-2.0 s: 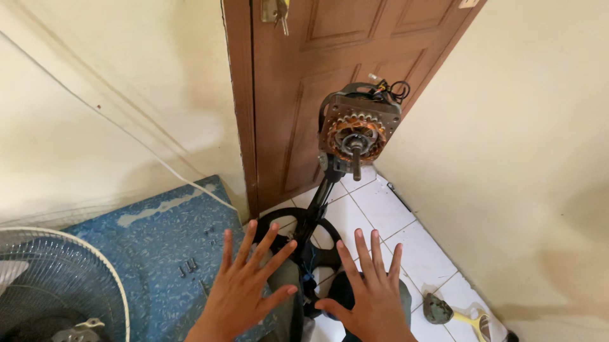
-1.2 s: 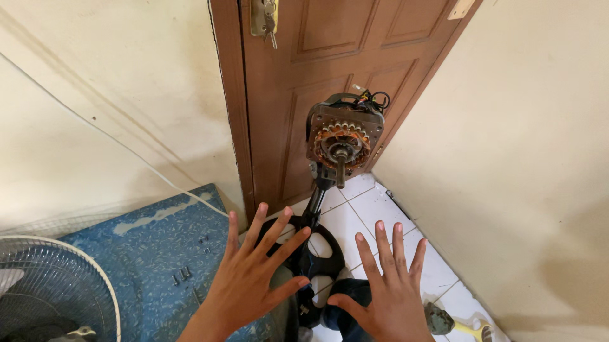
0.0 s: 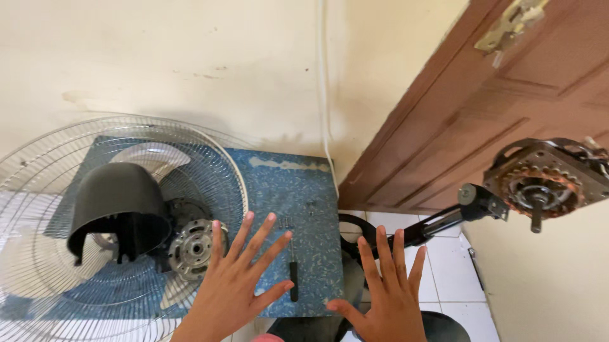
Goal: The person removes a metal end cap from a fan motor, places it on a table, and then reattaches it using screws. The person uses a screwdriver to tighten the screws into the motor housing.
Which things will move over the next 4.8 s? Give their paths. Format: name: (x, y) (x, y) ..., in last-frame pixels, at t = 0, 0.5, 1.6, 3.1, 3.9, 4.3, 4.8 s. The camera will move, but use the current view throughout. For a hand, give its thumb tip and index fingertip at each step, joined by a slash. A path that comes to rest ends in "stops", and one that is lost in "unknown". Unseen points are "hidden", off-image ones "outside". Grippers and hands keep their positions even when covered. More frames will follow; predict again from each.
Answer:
left hand: (290, 287)/(287, 234) (216, 301)/(197, 251) (195, 301)/(178, 255) (326, 304)/(329, 257) (401, 298)/(408, 253) (399, 298)/(405, 254) (398, 306)/(395, 261)
right hand: (330, 303)/(366, 239) (255, 315)/(275, 242) (223, 315)/(238, 245) (355, 317)/(396, 273) (411, 313)/(457, 279) (420, 313)/(458, 281) (423, 313)/(453, 275)

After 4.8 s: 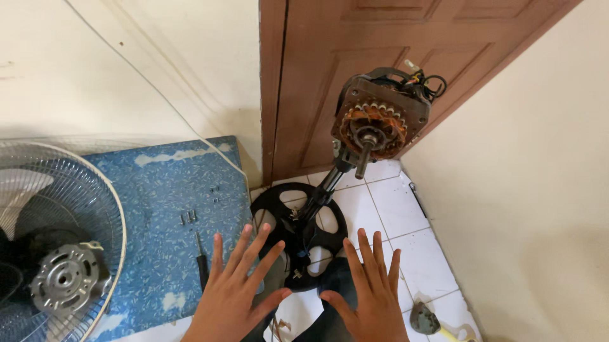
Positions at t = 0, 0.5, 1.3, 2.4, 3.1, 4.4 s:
left hand: (290, 293)/(280, 243) (290, 303)/(279, 251) (265, 307)/(252, 259) outside/(142, 304) outside/(52, 317) outside
right hand: (323, 292)/(351, 241) (320, 295)/(345, 243) (285, 304)/(305, 248) outside/(237, 281) outside/(140, 287) outside/(74, 305)

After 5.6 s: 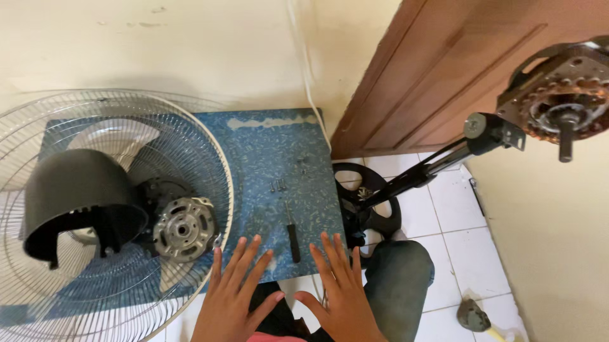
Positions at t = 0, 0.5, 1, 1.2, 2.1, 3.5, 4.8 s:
round metal motor end cap: (183, 229) (183, 229) (183, 229) (183, 229) (183, 229) (190, 238) (377, 248)
left hand: (280, 294)/(267, 251) (334, 281)/(330, 252) (371, 269)/(365, 248) (358, 264)/(351, 252) (214, 275)/(203, 261) (184, 261)/(167, 246) (348, 256)/(343, 225)
right hand: (297, 293)/(315, 245) (375, 280)/(392, 253) (392, 288)/(401, 265) (375, 285)/(380, 269) (262, 287)/(263, 270) (217, 249)/(228, 225) (399, 270)/(413, 250)

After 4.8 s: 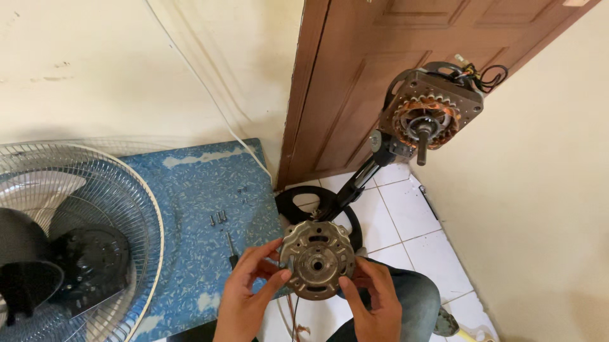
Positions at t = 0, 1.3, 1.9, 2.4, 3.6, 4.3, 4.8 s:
round metal motor end cap: (317, 260) (346, 265) (355, 228) (375, 217) (425, 143) (426, 125) (426, 121)
left hand: (287, 274)/(280, 242) (310, 269)/(316, 244) (326, 230)/(318, 214) (347, 214)/(338, 197) (394, 139)/(385, 124) (397, 124)/(387, 100) (397, 122)/(388, 98)
right hand: (343, 280)/(355, 257) (371, 283)/(383, 256) (380, 247)/(387, 231) (403, 238)/(407, 225) (448, 171)/(463, 157) (446, 151)/(463, 137) (444, 146)/(462, 132)

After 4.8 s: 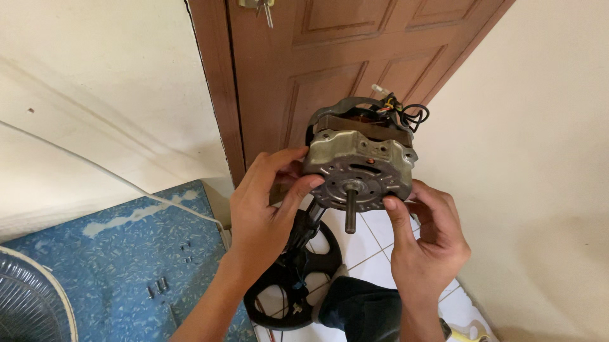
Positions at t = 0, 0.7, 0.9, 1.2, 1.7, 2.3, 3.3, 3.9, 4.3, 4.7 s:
left hand: (319, 181)/(302, 152) (317, 175)/(297, 150) (323, 178)/(305, 129) (326, 181)/(299, 122) (332, 183)/(310, 124) (324, 199)/(308, 130) (330, 209)/(305, 128) (324, 200)/(308, 128) (325, 196)/(307, 125) (310, 158)/(305, 105)
right hand: (387, 200)/(405, 182) (388, 193)/(408, 175) (387, 191)/(418, 153) (389, 194)/(410, 148) (389, 197)/(414, 151) (376, 201)/(410, 151) (356, 210)/(410, 154) (367, 204)/(405, 155) (370, 200)/(404, 152) (415, 192)/(415, 140)

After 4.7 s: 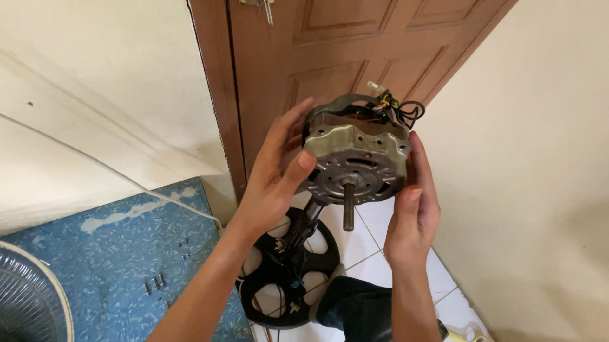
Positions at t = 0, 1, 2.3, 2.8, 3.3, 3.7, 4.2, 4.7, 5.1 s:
round metal motor end cap: (355, 165) (360, 176) (367, 178) (367, 178) (367, 178) (367, 178) hidden hidden hidden
left hand: (312, 155)/(308, 103) (298, 123)/(328, 115) outside/(152, 338) outside outside outside/(146, 332) (156, 329)/(146, 311) (159, 302)/(153, 288) (159, 288)/(149, 276)
right hand: (415, 190)/(416, 139) (451, 168)/(406, 135) outside/(228, 302) outside/(203, 326) outside/(197, 325) outside/(197, 319) (189, 327)/(187, 305) (187, 303)/(186, 286) (180, 282)/(178, 268)

